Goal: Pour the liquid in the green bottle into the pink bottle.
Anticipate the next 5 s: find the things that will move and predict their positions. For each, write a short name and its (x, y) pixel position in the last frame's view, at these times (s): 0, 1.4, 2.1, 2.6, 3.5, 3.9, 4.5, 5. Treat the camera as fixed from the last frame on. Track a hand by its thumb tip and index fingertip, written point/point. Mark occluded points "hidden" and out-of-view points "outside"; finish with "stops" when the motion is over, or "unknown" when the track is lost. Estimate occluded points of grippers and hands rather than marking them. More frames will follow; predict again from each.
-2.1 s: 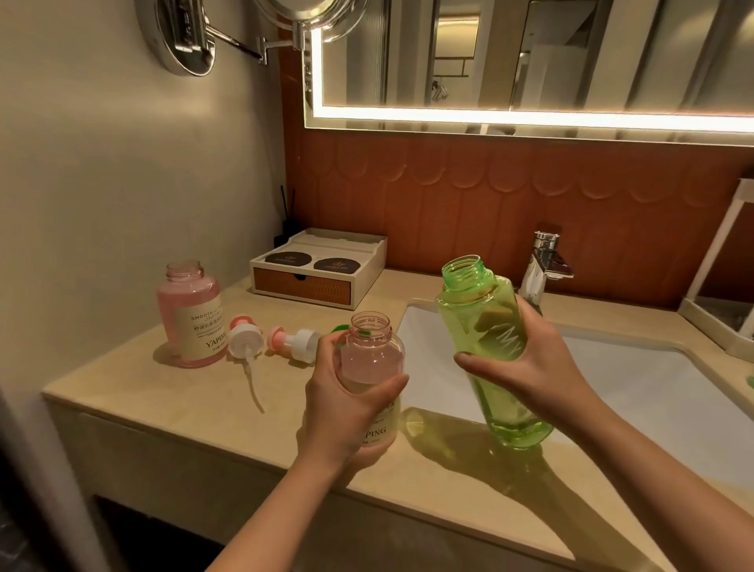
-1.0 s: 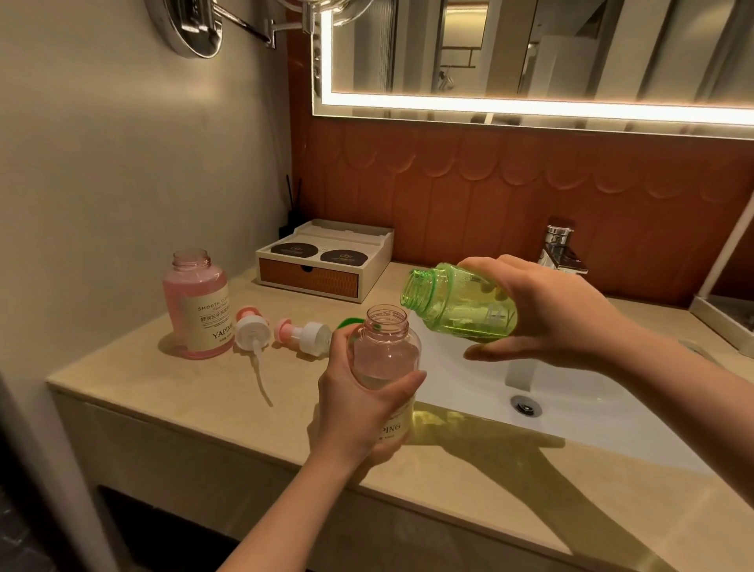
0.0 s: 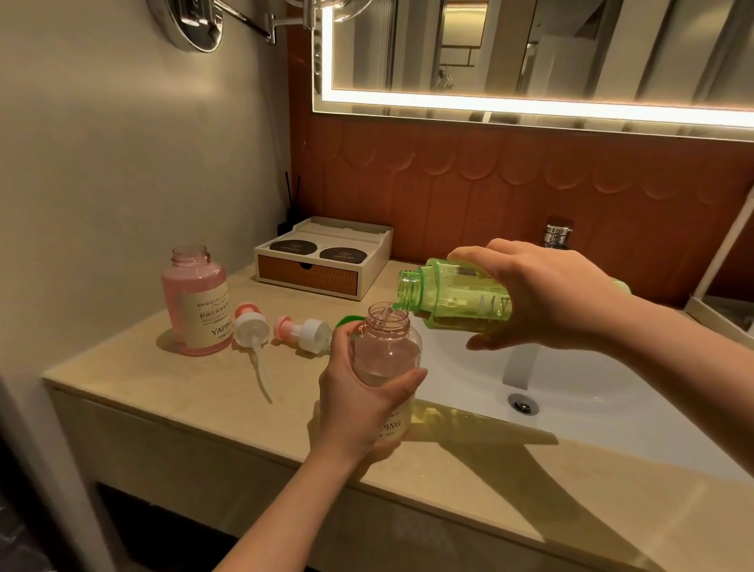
tall lime green bottle: (495, 298) (501, 293) (502, 291) (499, 289) (496, 279) (488, 269) (495, 229) (488, 226)
right hand: (462, 350)/(440, 248) (469, 344)/(443, 240) (471, 340)/(441, 235) (466, 336)/(433, 233) (468, 329)/(429, 233) (462, 318)/(410, 222) (461, 294)/(392, 217) (452, 294)/(378, 224)

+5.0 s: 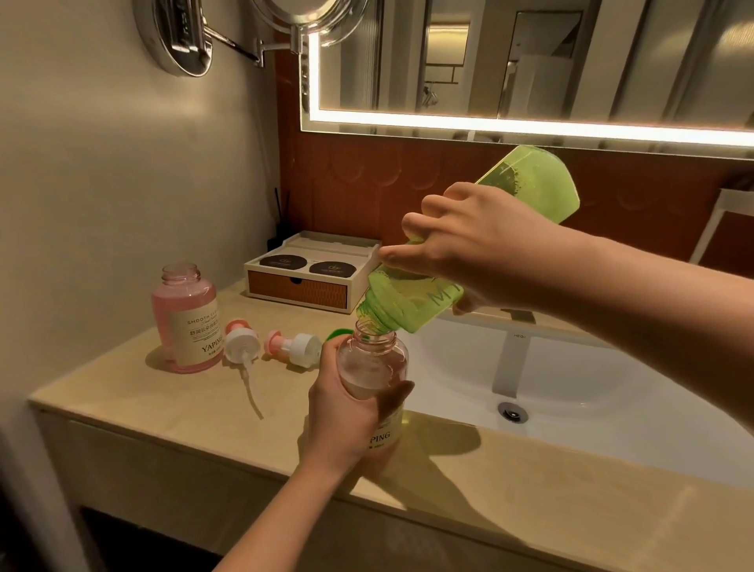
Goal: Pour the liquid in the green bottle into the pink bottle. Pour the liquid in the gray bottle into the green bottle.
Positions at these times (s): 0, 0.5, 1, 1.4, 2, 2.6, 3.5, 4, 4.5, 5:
tall lime green bottle: (469, 242) (448, 297) (402, 280) (375, 266) (336, 279) (331, 285) (331, 285) hidden hidden hidden
pale pink labeled bottle: (372, 384) (350, 384) (303, 360) (286, 348) (280, 338) (271, 311) hidden hidden hidden hidden
left hand: (416, 389)/(367, 334) (388, 380)/(342, 330) (334, 353)/(295, 310) (313, 344)/(275, 301) (314, 342)/(261, 287) (355, 333)/(331, 303) outside outside outside outside
right hand: (436, 307)/(364, 242) (413, 343)/(389, 246) (374, 291)/(398, 220) (348, 262)/(377, 237) (310, 282)/(344, 253) (446, 313)/(444, 299) outside outside outside outside

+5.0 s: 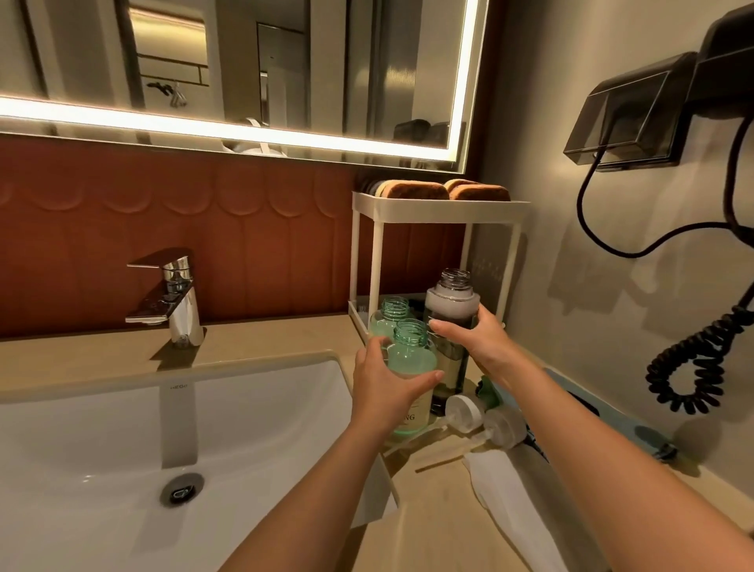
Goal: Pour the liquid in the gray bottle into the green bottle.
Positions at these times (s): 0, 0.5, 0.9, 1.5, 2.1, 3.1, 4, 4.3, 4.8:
mint green labeled bottle: (410, 377) (388, 344) (369, 378) (361, 546) (375, 562) (387, 539) stops
tall gray translucent bottle: (449, 342) (454, 320) (478, 288) (517, 454) (538, 532) (525, 530) (517, 505) (514, 491) (514, 480)
left hand: (444, 367)/(391, 327) (424, 329)/(385, 302) (419, 362)/(376, 313) outside/(367, 447) (461, 564)/(391, 431) (444, 531)/(379, 440) stops
right hand: (427, 323)/(444, 294) (435, 292)/(459, 273) (457, 245)/(482, 221) (464, 395)/(489, 334) (458, 498)/(487, 423) (449, 547)/(453, 413) (458, 549)/(452, 411) (465, 548)/(451, 408) (463, 544)/(443, 401)

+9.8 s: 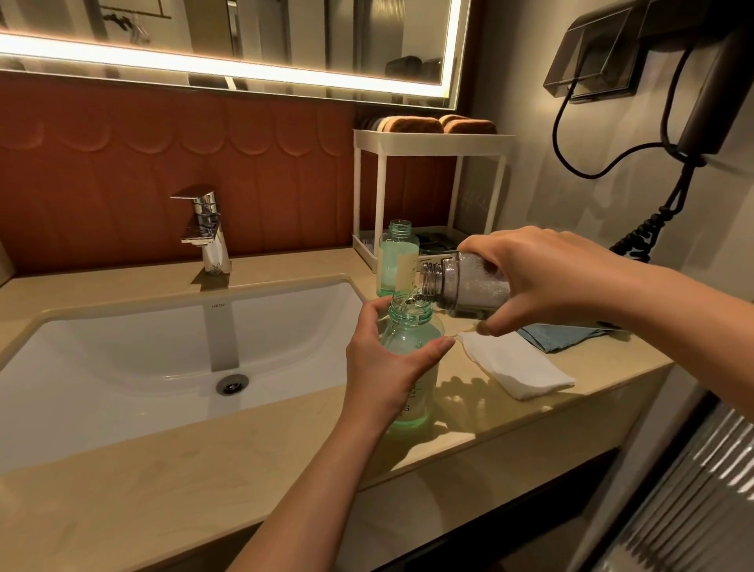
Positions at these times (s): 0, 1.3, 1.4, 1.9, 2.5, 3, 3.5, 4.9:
tall gray translucent bottle: (495, 288) (493, 286) (493, 286) (493, 284) (492, 284) (492, 284) (492, 284) (506, 311)
left hand: (454, 340)/(403, 297) (452, 339)/(401, 297) (452, 340)/(401, 296) (453, 341)/(401, 298) (454, 349)/(403, 299) (452, 357)/(401, 300) stops

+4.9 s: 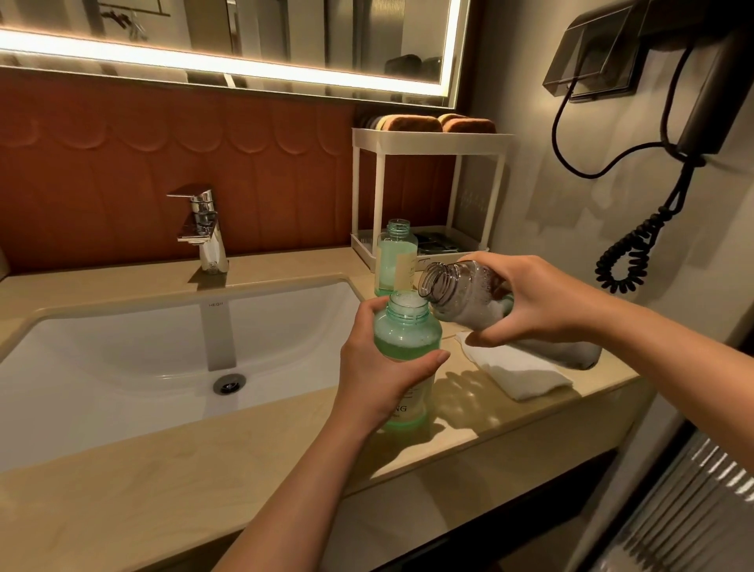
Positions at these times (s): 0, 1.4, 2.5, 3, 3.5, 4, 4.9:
mint green labeled bottle: (406, 363) (377, 264) (374, 238) (390, 237) (404, 244) stops
mint green labeled bottle: (396, 258) (396, 258) (396, 258) (396, 258) (396, 258) (424, 246) (448, 306)
tall gray translucent bottle: (504, 311) (484, 288) (471, 243) (482, 248) (499, 252) (519, 253) (547, 307)
left hand: (449, 357)/(401, 301) (389, 270)/(359, 237) (386, 243)/(359, 221) (393, 223)/(370, 214) (436, 225)/(414, 210) (441, 218)/(418, 211) (481, 271)/(456, 247)
right hand: (463, 340)/(441, 274) (465, 261)/(483, 226) (455, 238)/(471, 202) (462, 242)/(481, 207) (472, 247)/(495, 208) (483, 252)/(511, 211) (517, 301)/(538, 249)

